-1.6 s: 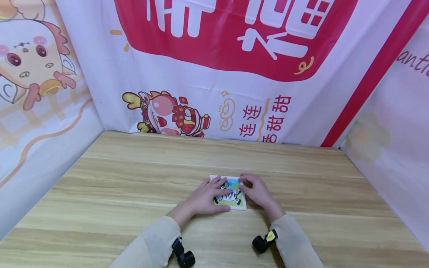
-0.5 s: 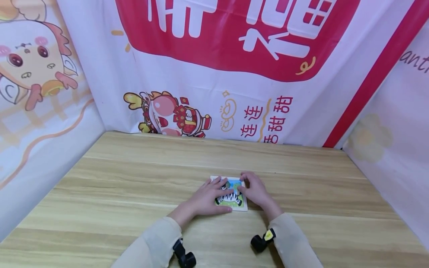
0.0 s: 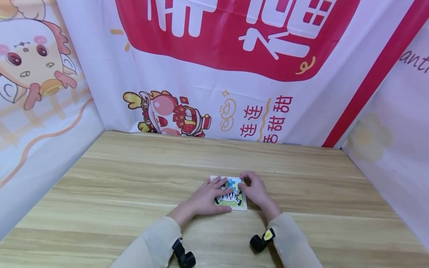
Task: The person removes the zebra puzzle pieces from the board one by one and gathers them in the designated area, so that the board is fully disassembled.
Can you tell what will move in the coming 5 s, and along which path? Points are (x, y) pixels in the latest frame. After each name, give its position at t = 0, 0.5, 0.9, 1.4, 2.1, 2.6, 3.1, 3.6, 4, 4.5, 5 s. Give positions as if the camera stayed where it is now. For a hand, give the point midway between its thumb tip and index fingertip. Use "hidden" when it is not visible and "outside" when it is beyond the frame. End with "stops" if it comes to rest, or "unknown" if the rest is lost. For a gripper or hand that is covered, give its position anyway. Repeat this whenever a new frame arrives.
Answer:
blue and green corner puzzle piece: (237, 184) (236, 183) (236, 182) (236, 183) (240, 177) (251, 172) (270, 167) (290, 172) (302, 176) (305, 179) (305, 181)
right hand: (236, 181) (236, 179) (235, 180) (235, 181) (240, 176) (249, 171) (270, 168) (288, 171) (302, 175) (303, 178) (304, 181)

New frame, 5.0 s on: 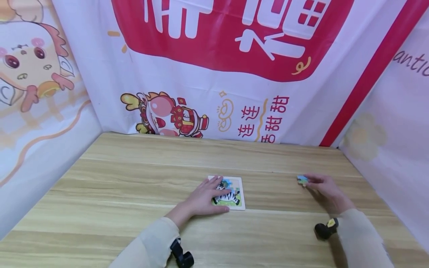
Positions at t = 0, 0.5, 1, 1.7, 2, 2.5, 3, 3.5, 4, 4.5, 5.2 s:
right hand: (301, 180) (299, 181) (299, 179) (302, 177) (294, 173) (257, 171) (235, 175) (227, 183) stops

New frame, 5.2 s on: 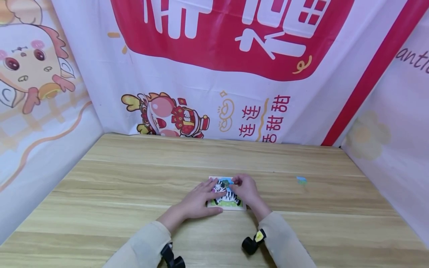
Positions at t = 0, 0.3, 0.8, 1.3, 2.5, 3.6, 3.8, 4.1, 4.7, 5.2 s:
blue and dark green edge puzzle piece: (226, 182) (226, 182) (226, 182) (226, 181) (235, 174) (278, 169) (283, 171) (288, 172) (289, 175) (287, 178)
right hand: (227, 184) (227, 180) (225, 181) (225, 181) (235, 173) (277, 168) (281, 169) (286, 171) (287, 175) (286, 177)

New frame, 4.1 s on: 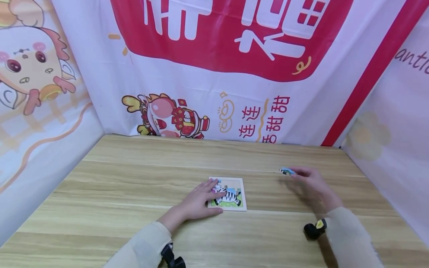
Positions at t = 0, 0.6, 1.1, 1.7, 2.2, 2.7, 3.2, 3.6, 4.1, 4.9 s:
right hand: (286, 171) (287, 175) (286, 177) (285, 178) (285, 177) (287, 170) (288, 169) (275, 169) (251, 169) (220, 179)

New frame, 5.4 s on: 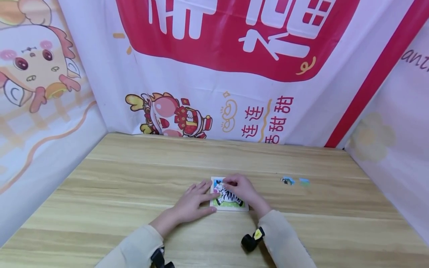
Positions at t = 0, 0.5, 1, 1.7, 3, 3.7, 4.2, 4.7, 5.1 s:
blue zebra-head corner puzzle piece: (219, 185) (219, 185) (219, 185) (218, 183) (218, 183) (223, 177) (242, 174) (265, 174) (271, 174)
right hand: (220, 183) (219, 182) (218, 183) (218, 185) (217, 180) (222, 176) (241, 172) (262, 173) (268, 174)

